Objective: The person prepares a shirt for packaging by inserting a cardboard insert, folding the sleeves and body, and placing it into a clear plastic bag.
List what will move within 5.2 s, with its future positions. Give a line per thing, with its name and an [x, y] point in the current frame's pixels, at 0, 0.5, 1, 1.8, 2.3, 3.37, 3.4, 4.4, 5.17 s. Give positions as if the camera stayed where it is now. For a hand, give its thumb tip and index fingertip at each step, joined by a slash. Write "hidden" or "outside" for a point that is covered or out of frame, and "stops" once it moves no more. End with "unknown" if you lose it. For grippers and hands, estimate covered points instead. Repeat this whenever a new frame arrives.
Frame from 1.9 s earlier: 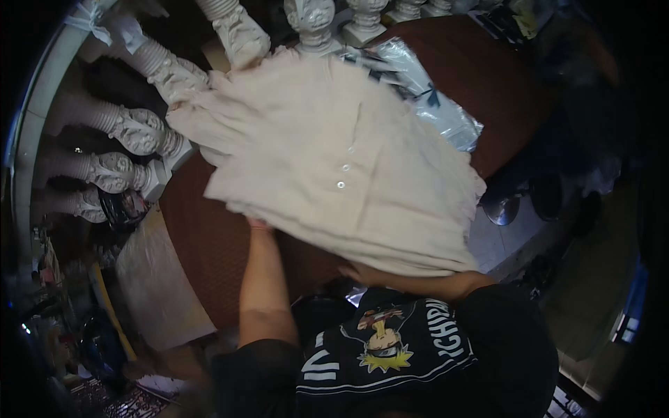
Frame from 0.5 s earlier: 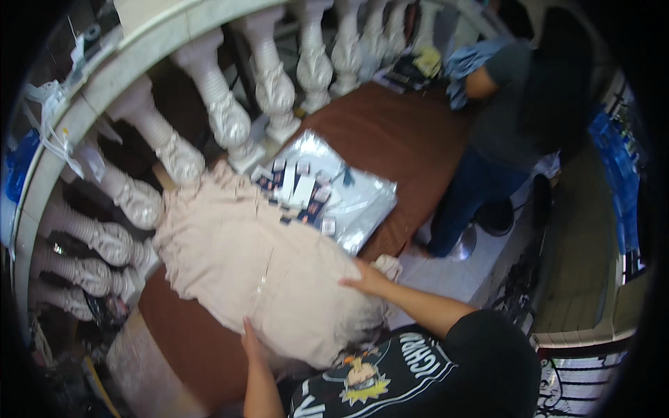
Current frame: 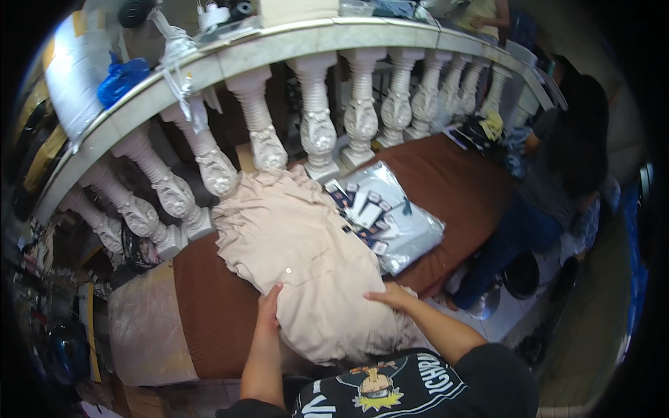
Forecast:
stack of cream shirts: [305, 266] [305, 269] [307, 283] stops
cream buttoned long-sleeve shirt: [305, 266] [307, 271] [309, 281] stops
black round stool with backrest: hidden [276, 394] [276, 394] outside outside outside outside hidden hidden
left hand: [280, 283]/[281, 282] [295, 334]/[278, 332] outside outside outside [203, 389]/[188, 380] [203, 378]/[188, 368] [227, 343]/[224, 321] [227, 344]/[225, 322]
right hand: [365, 297]/[369, 292] [371, 301]/[376, 291] [428, 342]/[431, 330] [354, 401]/[354, 390] [384, 396]/[393, 390] [384, 372]/[390, 367] [383, 376]/[388, 371] outside/[311, 416] [307, 415]/[310, 412]

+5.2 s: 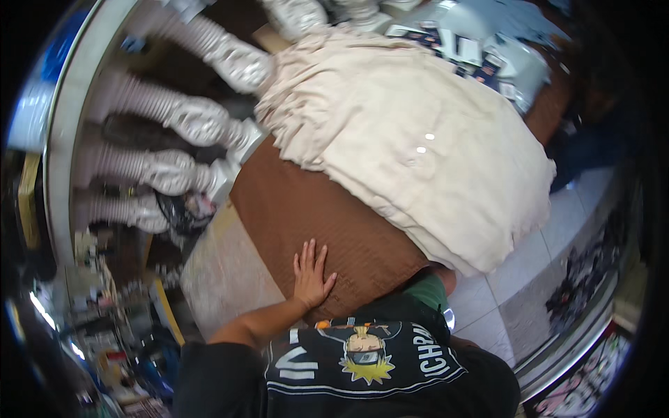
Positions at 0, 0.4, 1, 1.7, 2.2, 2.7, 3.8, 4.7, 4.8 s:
stack of cream shirts: [413, 152] [413, 152] [413, 152] [413, 152] [413, 152] [413, 152] [413, 156] [424, 184] [424, 184]
left hand: [336, 273]/[325, 245] [343, 272]/[331, 244] [344, 262]/[331, 238] unknown
right hand: [435, 328]/[436, 322] [470, 312]/[471, 308] [470, 259]/[471, 255] outside outside unknown

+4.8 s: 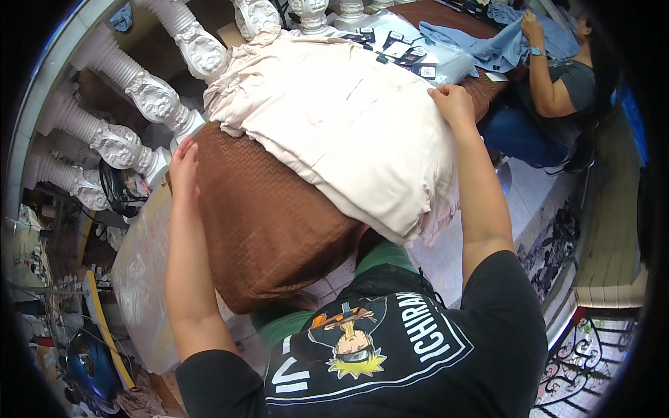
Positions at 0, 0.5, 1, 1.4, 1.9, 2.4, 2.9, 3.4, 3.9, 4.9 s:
cream buttoned long-sleeve shirt: [345, 120] [353, 121] [348, 121] [290, 127] [259, 131] [246, 151] [290, 212] [309, 222] [309, 223] [234, 166]
left hand: [195, 146]/[192, 139] [310, 72]/[326, 55] [299, 87]/[317, 74] [183, 54]/[183, 43] [51, 173]/[54, 158] unknown
right hand: [430, 92]/[437, 95] [380, 134]/[386, 133] [397, 119]/[401, 116] [349, 200]/[347, 187] [425, 66]/[416, 33] unknown

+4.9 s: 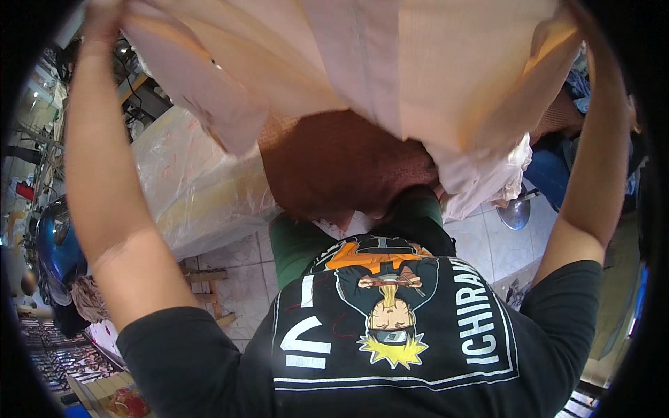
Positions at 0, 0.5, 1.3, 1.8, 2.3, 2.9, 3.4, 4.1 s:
cream buttoned long-sleeve shirt: [355, 63] [293, 86] outside [294, 114] [282, 148] [285, 148] [283, 139] [278, 153]

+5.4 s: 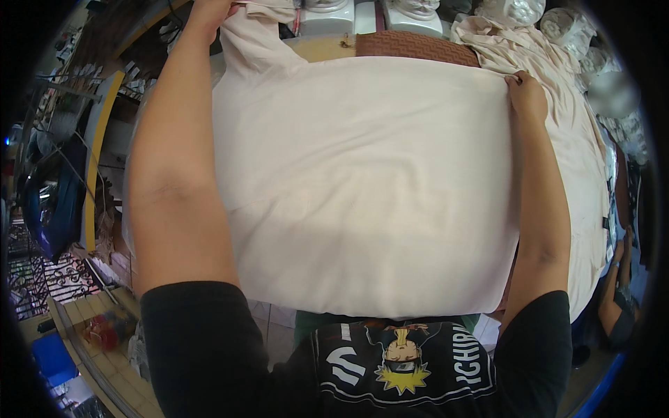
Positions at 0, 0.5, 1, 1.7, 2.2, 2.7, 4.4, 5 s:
cream buttoned long-sleeve shirt: [366, 183] [362, 182] [340, 199] [318, 225] [336, 214] [521, 208] stops
clear plastic bag with white cardboard insert: hidden hidden hidden hidden hidden [619, 262] [611, 230] [614, 253]
left hand: outside [237, 30]/[238, 11] [180, 145]/[168, 136] [200, 264]/[208, 258] [254, 271]/[253, 261] [263, 298]/[260, 299] [589, 243]/[592, 214] [592, 247]/[595, 217]
right hand: [509, 77]/[514, 76] [501, 77]/[508, 63] [469, 179]/[483, 142] [492, 288]/[501, 296] [471, 300]/[470, 289] [471, 320]/[472, 312] [591, 243]/[601, 228] [601, 279]/[599, 273]

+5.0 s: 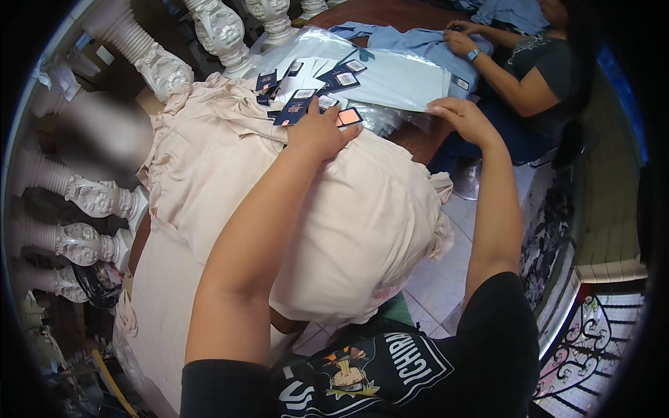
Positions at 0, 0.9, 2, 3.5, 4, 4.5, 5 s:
clear plastic bag with white cardboard insert: [387, 80] [158, 342] [170, 354] [183, 355] [181, 359] [183, 362] [185, 355]
left hand: [359, 128]/[334, 107] [166, 323]/[163, 312] [211, 339]/[192, 330] [211, 332]/[206, 317] [213, 332]/[208, 315] [215, 332]/[209, 316] [208, 322]/[196, 304]
right hand: [435, 108]/[430, 106] [230, 338]/[222, 325] [192, 323]/[201, 308] [227, 359]/[223, 357] [227, 370]/[223, 369] [232, 372]/[225, 371] [230, 357]/[216, 356]

